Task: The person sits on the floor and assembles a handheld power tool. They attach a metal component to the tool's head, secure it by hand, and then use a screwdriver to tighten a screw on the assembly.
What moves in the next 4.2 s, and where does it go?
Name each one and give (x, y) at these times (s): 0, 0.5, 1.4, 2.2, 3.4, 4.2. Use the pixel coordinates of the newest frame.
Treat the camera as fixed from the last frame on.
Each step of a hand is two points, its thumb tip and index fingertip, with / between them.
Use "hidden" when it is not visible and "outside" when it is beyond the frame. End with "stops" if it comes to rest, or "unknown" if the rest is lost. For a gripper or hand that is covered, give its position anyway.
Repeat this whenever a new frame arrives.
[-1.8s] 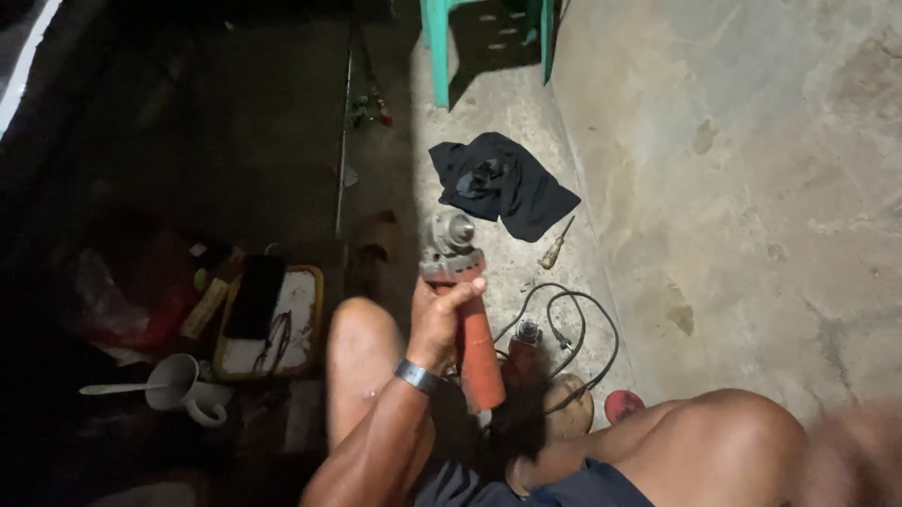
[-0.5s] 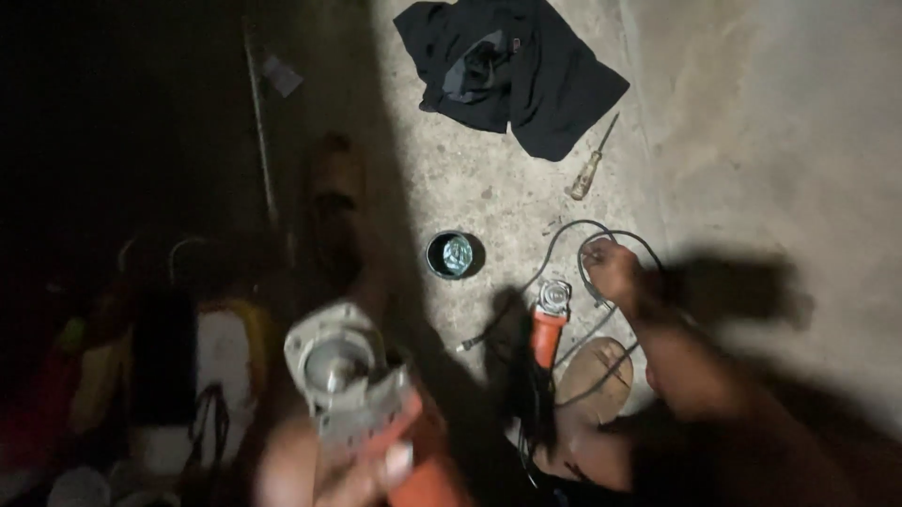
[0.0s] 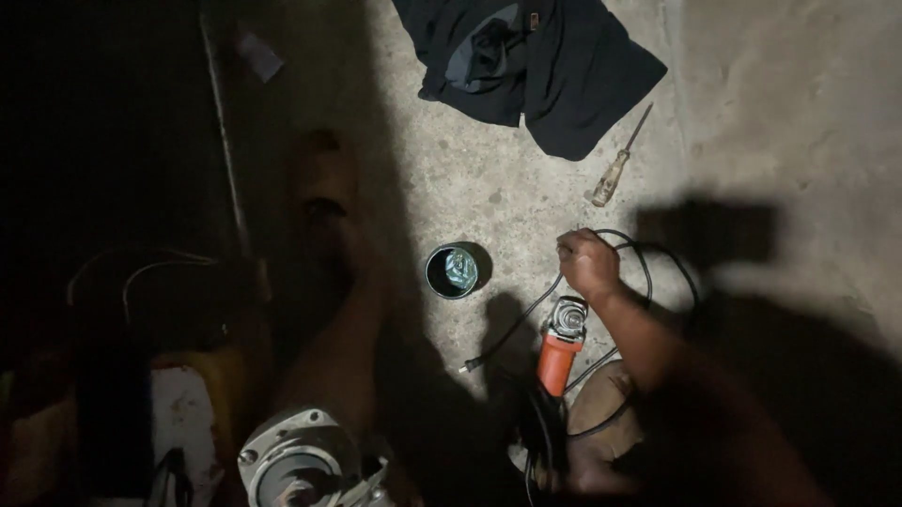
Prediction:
small metal screws: (564, 249) (606, 279) (892, 481) outside outside outside
right hand: (561, 249)/(559, 241) (592, 250)/(593, 241) (890, 436)/outside outside outside outside

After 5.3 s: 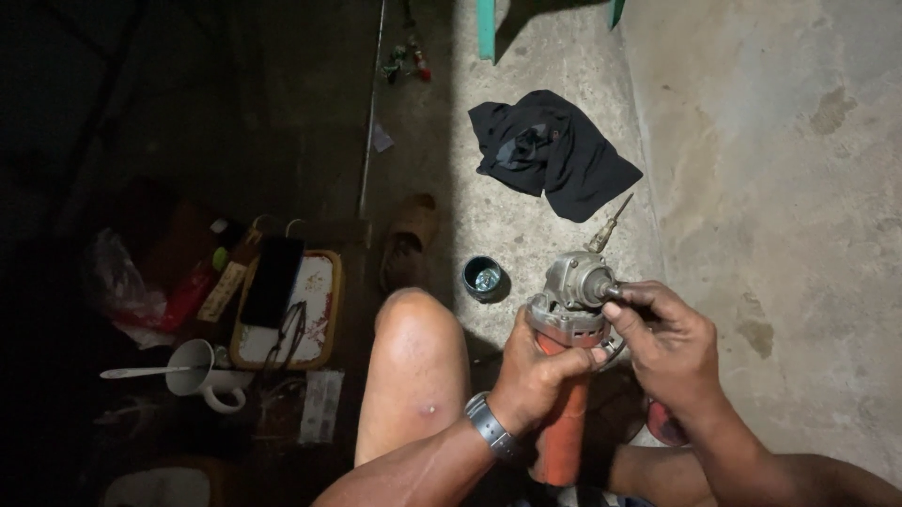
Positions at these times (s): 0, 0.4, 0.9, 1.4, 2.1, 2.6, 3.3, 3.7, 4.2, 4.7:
orange angle grinder with grey metal head: (567, 369) (565, 367) (561, 359) (561, 362) (580, 377) (570, 391) stops
left hand: (598, 352)/(566, 312) (597, 351)/(577, 316) (597, 345)/(579, 317) (604, 351)/(559, 315) (560, 324)/(573, 311) (541, 309)/(578, 326) (554, 326)/(572, 312) (558, 333)/(564, 318) (561, 335)/(565, 326) (566, 340)/(560, 329)

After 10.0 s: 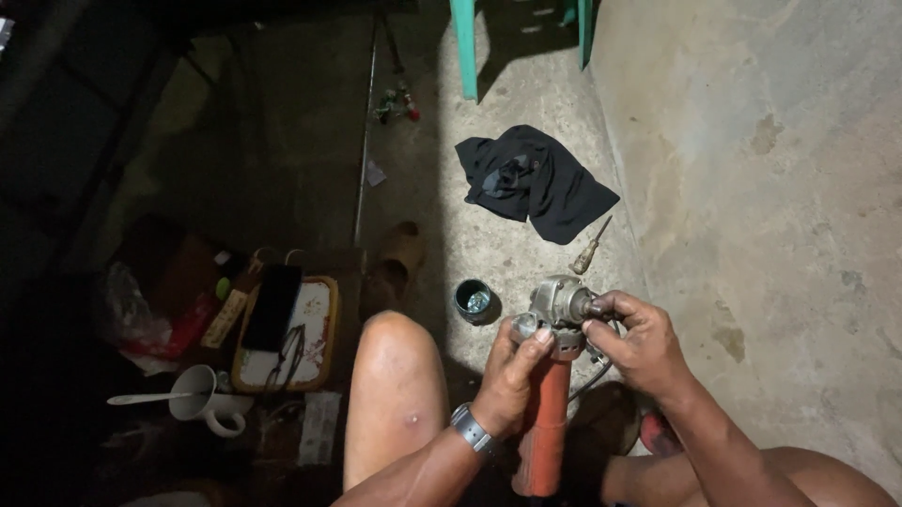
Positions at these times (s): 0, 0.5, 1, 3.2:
orange angle grinder with grey metal head: (548, 384) (548, 385) (548, 383) (414, 440)
left hand: (544, 335)/(538, 329) (543, 332)/(536, 334) (541, 329)/(537, 328) (372, 494)/(363, 457)
right hand: (588, 323)/(588, 319) (587, 321)/(586, 319) (583, 319)/(582, 319) (575, 287)/(575, 274)

